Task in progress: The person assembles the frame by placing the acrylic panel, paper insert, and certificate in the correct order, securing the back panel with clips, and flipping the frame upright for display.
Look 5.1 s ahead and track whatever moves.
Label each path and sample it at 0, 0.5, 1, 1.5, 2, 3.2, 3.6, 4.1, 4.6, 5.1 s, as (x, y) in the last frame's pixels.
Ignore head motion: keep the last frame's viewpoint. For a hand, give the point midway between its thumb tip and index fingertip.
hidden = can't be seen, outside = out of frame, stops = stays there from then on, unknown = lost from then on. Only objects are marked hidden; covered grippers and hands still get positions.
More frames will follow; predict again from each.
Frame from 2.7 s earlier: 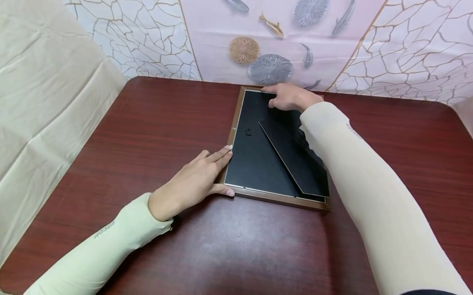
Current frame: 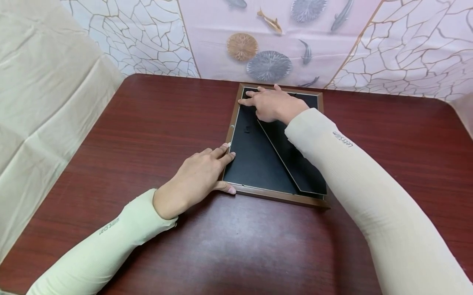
right hand: (253, 106) (254, 107) (254, 108) (245, 142) (243, 146) (247, 151) (260, 151) (302, 130) (315, 101) (312, 101)

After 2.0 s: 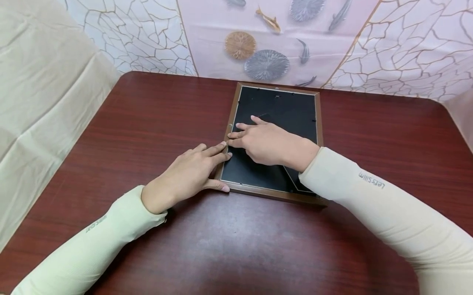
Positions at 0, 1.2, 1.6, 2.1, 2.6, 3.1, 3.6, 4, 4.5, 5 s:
wooden picture frame: (272, 140) (272, 140) (272, 140) (272, 140) (273, 142) (274, 143) (275, 148) (273, 139) (272, 127) (280, 114)
left hand: (235, 172) (235, 172) (235, 172) (237, 171) (242, 171) (242, 173) (238, 172) (229, 152) (219, 116) (218, 92)
right hand: (241, 145) (245, 150) (258, 150) (300, 129) (312, 100) (310, 100) (318, 110) (334, 116) (340, 128) (340, 130)

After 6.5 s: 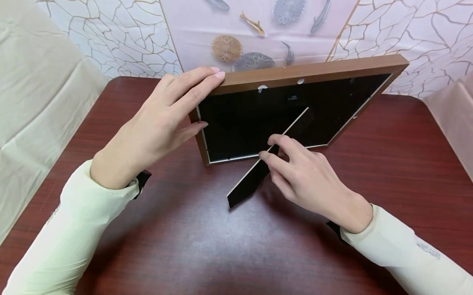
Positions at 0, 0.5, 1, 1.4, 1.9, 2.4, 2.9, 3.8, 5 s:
wooden picture frame: (285, 112) (290, 111) (283, 105) (284, 105) (285, 105) (281, 103) (276, 103) (267, 112) (267, 121)
left hand: (217, 104) (216, 100) (215, 97) (216, 99) (239, 114) (258, 104) (252, 91) (272, 121) (266, 140)
right hand: (273, 159) (278, 170) (280, 169) (297, 156) (387, 99) (387, 96) (373, 124) (313, 161) (291, 190)

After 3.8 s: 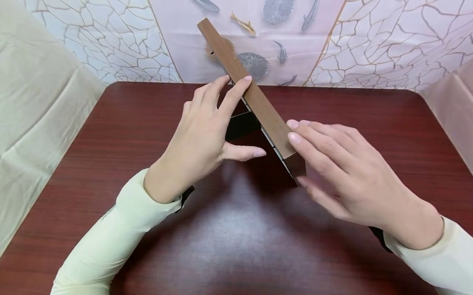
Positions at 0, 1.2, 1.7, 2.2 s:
wooden picture frame: (255, 111) (254, 120) (256, 129) hidden
left hand: (262, 120) (255, 138) (230, 139) unknown
right hand: (300, 158) (282, 188) (306, 125) unknown

